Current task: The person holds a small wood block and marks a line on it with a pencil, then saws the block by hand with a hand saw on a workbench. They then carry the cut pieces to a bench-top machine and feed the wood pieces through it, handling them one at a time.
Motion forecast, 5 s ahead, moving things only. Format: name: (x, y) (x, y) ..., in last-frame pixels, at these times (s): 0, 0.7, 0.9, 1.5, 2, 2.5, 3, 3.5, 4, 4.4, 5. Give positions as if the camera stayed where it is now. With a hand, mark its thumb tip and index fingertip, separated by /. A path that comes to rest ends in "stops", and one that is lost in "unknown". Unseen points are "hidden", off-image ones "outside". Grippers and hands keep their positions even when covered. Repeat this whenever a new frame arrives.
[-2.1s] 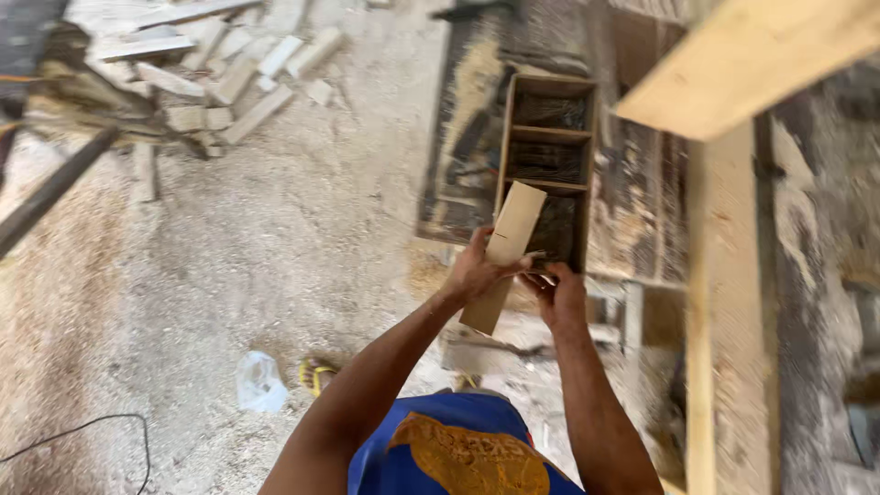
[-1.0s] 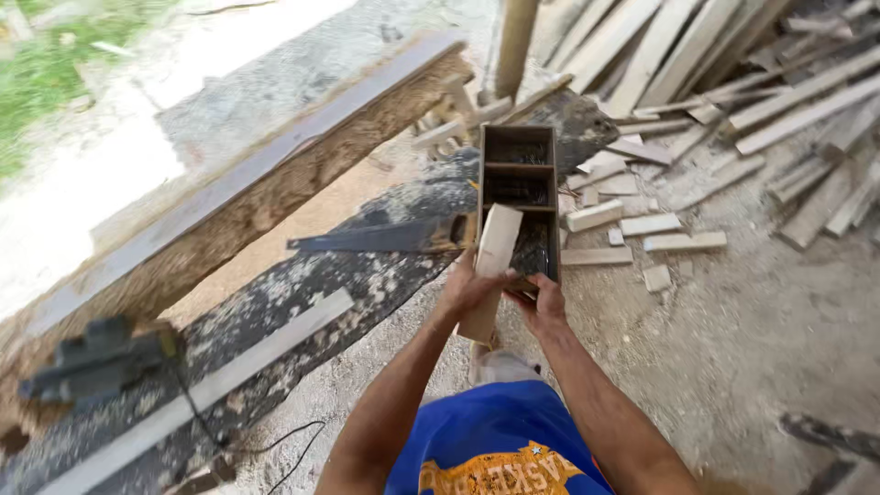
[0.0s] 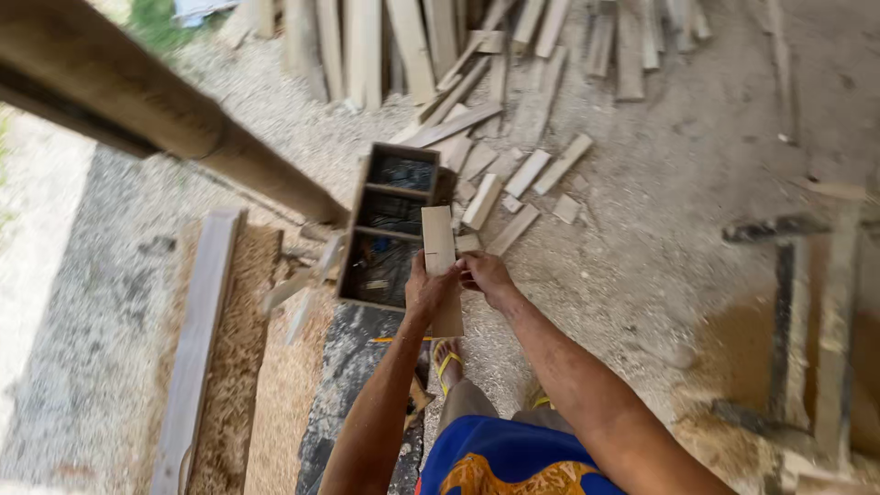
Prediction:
pencil-marked wood block: (441, 268) (842, 435) outside outside (847, 271) (771, 288) (507, 366) (414, 354) (389, 322) (405, 335) (566, 398)
wide chisel with black handle: outside outside outside outside outside (839, 230) (528, 359) (382, 278) (360, 265) (388, 287) (422, 320)
black claw hammer: outside outside outside outside outside (835, 266) (531, 349) (406, 271) (386, 254) stops
left hand: (462, 263)/(426, 251) outside/(829, 431) outside/(870, 425) outside outside/(825, 259) (816, 289)/(756, 281) (534, 359)/(506, 345) (428, 345)/(414, 345) (403, 312)/(388, 314) (423, 328)/(405, 325) (596, 404)/(568, 382)
right hand: (459, 255)/(450, 257) outside/(866, 430) outside outside outside (791, 252)/(792, 257) (509, 345)/(522, 339) (400, 296)/(415, 270) (388, 295)/(400, 266) (404, 301)/(434, 253) (619, 370)/(652, 350)

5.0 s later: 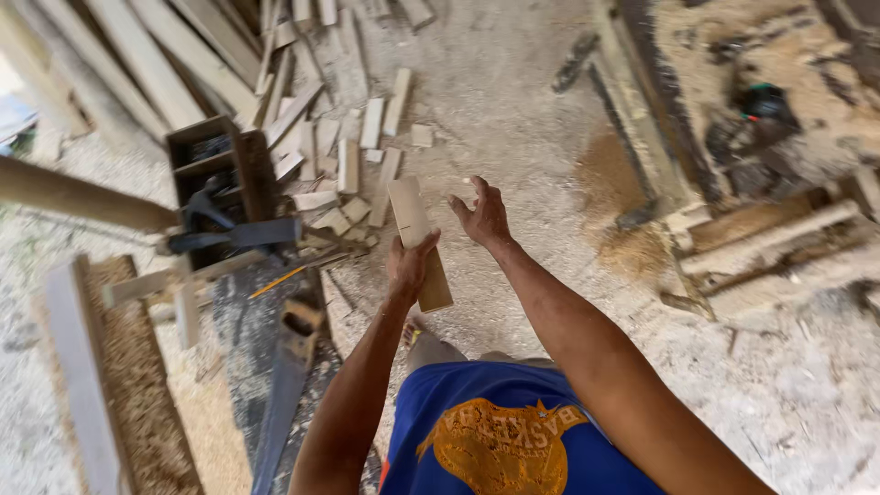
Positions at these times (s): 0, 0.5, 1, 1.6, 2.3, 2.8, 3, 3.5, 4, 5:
pencil-marked wood block: (419, 243) (732, 319) (851, 306) (829, 201) (718, 120) (724, 103) (750, 102) outside outside outside
black, green and orange tape measure: (760, 103) (760, 103) (760, 103) (760, 103) (726, 110) outside outside stops
left hand: (436, 229)/(421, 234) (767, 333)/(729, 315) outside/(855, 306) (866, 189)/(828, 196) (747, 103)/(702, 125) (753, 83)/(705, 108) (786, 85)/(737, 104) outside/(877, 140) outside outside
right hand: (443, 193)/(470, 167) (775, 318)/(802, 319) outside (866, 187)/(858, 178) (711, 116)/(725, 111) (765, 27)/(759, 32) (776, 65)/(754, 85) outside outside outside

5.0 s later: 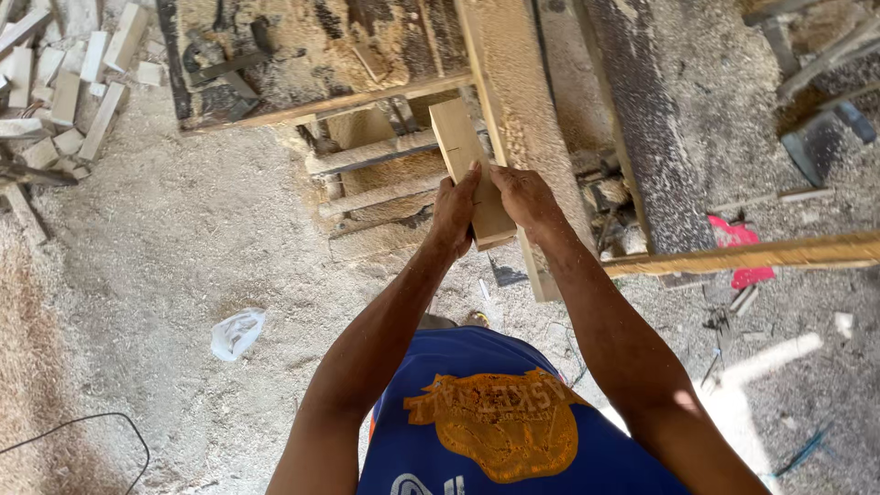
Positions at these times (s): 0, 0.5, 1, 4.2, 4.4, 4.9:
pencil-marked wood block: (472, 170) (569, 203) (622, 268) (703, 279) (558, 206) (415, 151)
left hand: (476, 166)/(480, 177) (568, 208)/(565, 199) (617, 281)/(613, 266) (711, 303)/(680, 274) (558, 232)/(548, 214) (393, 151)/(414, 158)
right hand: (497, 168)/(488, 176) (590, 218)/(586, 210) (638, 303)/(640, 290) unknown

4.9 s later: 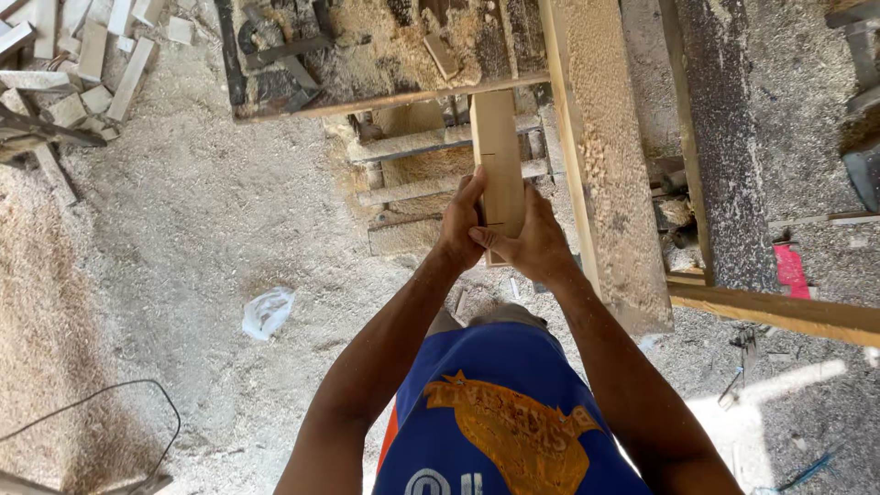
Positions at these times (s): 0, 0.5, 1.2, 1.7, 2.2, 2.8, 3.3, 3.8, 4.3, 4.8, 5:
pencil-marked wood block: (499, 172) (474, 61) (443, 8) (441, 2) outside outside outside outside outside stops
pencil-marked wood block: hidden (443, 104) (428, 108) (430, 100) (431, 102) (431, 102) (436, 81) (437, 71) (436, 59) stops
left hand: (476, 170)/(493, 175) (445, 86)/(439, 100) (432, 104)/(424, 110) (431, 96)/(426, 104) (433, 96)/(428, 105) (432, 96)/(427, 106) (438, 74)/(432, 86) (440, 63)/(433, 76) (439, 49)/(433, 61) stops
right hand: (476, 238)/(514, 184) (459, 93)/(497, 81) (446, 8)/outside (443, 5)/outside (444, 0)/outside outside outside outside outside outside outside

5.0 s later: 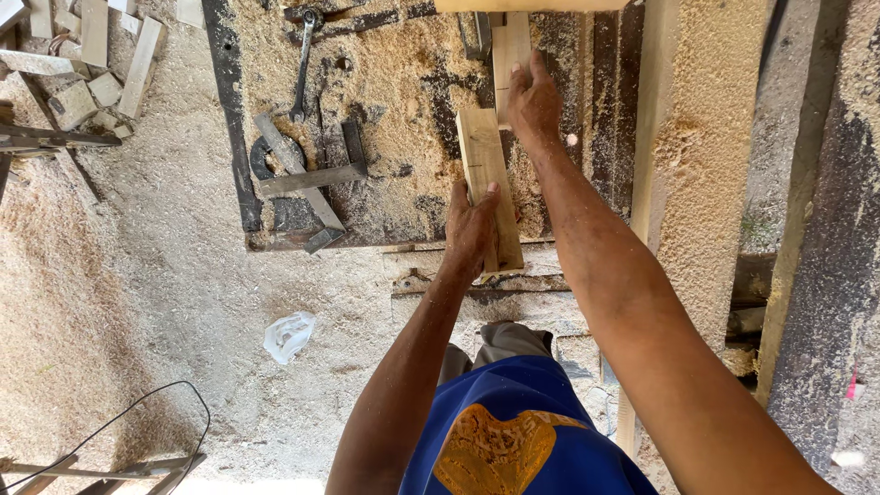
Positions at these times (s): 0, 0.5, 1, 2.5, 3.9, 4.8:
pencil-marked wood block: (512, 60) (549, 150) (510, 99) (511, 105) (512, 83) (427, 215)
pencil-marked wood block: (488, 190) (477, 194) (467, 212) (469, 220) (458, 229) (472, 216)
left hand: (493, 186)/(485, 182) (481, 192)/(472, 193) (471, 209)/(462, 207) (473, 217)/(467, 217) (462, 224)/(453, 220) (461, 218)/(470, 213)
right hand: (513, 50)/(540, 29) (562, 153)/(545, 124) (535, 131)/(528, 131) (524, 118)/(516, 119) (521, 85)/(509, 105) (493, 230)/(481, 244)

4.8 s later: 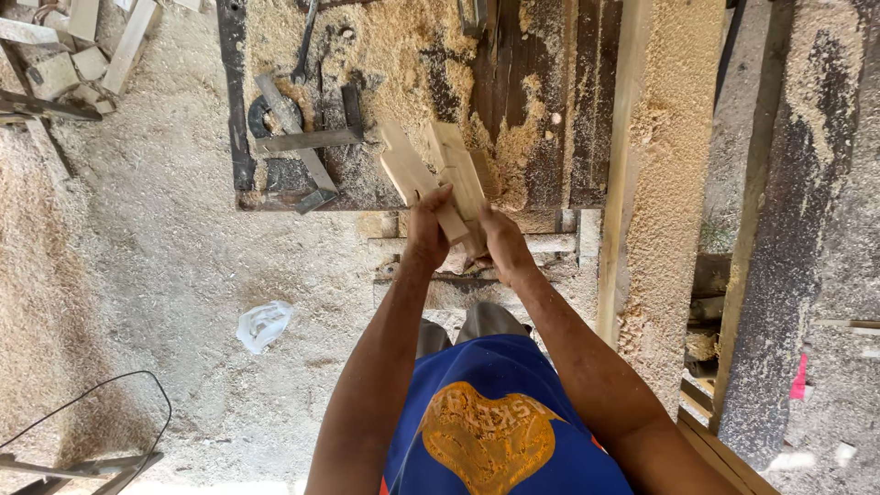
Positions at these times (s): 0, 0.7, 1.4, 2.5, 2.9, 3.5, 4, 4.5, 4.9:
pencil-marked wood block: (419, 182) (434, 190) (432, 188) (432, 180) (429, 188) (435, 177) (432, 200) stops
pencil-marked wood block: (462, 186) (505, 102) (503, 90) (503, 56) (503, 47) (542, 127) (529, 117) (510, 115) (502, 96)
left hand: (452, 184)/(460, 184) (447, 187)/(455, 202) (445, 185)/(451, 202) (443, 182)/(451, 203) (440, 187)/(448, 206) (450, 181)/(456, 201) (450, 197)/(455, 214) stops
right hand: (481, 197)/(468, 215) (510, 107)/(527, 82) (507, 92)/(531, 68) (504, 50)/(528, 31) (504, 29)/(527, 9) (551, 127)/(539, 102) (532, 124)/(529, 124) (517, 106)/(512, 120) (506, 82)/(502, 106)

